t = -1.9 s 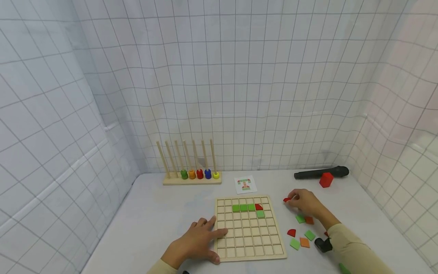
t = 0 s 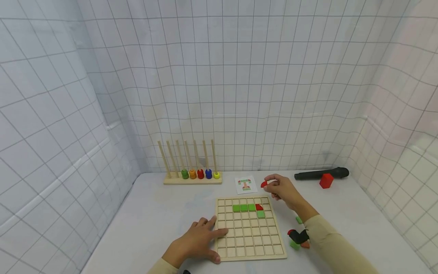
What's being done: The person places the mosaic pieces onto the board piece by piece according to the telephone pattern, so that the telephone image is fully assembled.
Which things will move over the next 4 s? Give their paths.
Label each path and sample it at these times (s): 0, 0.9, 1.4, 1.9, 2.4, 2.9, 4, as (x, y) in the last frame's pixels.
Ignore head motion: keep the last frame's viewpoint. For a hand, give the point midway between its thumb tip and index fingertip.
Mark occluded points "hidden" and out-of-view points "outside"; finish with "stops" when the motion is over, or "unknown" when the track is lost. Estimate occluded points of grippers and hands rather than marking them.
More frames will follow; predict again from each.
red quarter-circle mosaic piece: (264, 184) (235, 192) (229, 202) (230, 208) stops
right hand: (256, 184) (228, 192) (222, 203) (223, 209) (224, 210) (224, 210) (268, 193)

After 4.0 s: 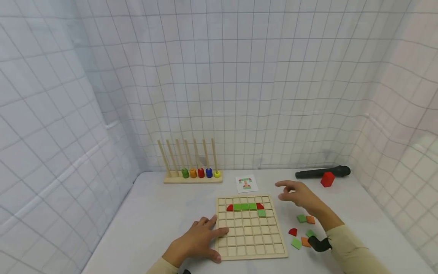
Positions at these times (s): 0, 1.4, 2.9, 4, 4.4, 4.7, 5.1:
light green square mosaic tile: (302, 218) (301, 217) (294, 198) (239, 198) (230, 211) stops
right hand: (269, 192) (296, 218) (286, 197) (233, 198) (225, 211) stops

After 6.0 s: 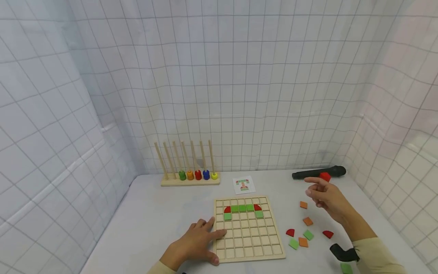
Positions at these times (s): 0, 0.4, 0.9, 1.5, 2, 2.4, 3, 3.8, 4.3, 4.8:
orange square mosaic tile: (303, 205) (303, 205) (303, 205) (304, 205) (304, 203) (309, 196) (297, 194) (258, 190) (244, 203) (243, 214)
right hand: (297, 187) (303, 189) (298, 198) (297, 206) (298, 204) (302, 197) (289, 194) (251, 190) (237, 203) (237, 215)

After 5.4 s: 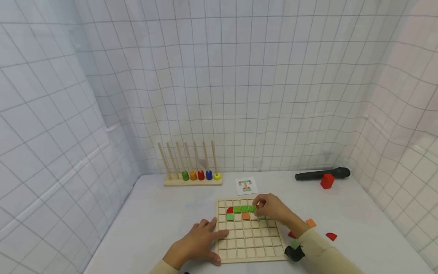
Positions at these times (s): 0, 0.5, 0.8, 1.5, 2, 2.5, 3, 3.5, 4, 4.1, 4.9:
orange square mosaic tile: (311, 223) (311, 223) (311, 223) (311, 223) (310, 224) (309, 228) (309, 229) (313, 212) (295, 198) (290, 198) (253, 213)
right hand: (247, 210) (294, 203) (309, 212) (304, 224) (303, 225) (301, 225) (302, 228) (302, 211) (287, 198) (283, 197) (245, 212)

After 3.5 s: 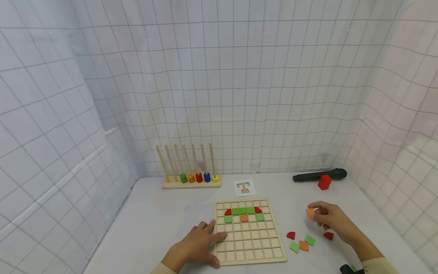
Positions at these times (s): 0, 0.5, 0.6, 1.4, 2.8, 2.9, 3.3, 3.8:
orange square mosaic tile: (311, 212) (293, 199) (288, 199) (251, 214) (245, 225) stops
right hand: (300, 212) (285, 199) (281, 198) (244, 213) (253, 216) (273, 209) (308, 225) (296, 247)

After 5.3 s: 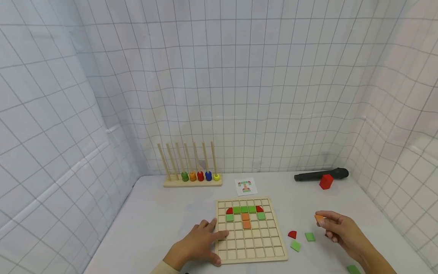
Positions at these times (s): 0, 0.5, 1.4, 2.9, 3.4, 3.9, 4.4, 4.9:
orange square mosaic tile: (319, 218) (310, 205) (253, 223) (248, 233) stops
right hand: (309, 216) (302, 203) (247, 222) (247, 227) (290, 212) (325, 222) (324, 232) (322, 234)

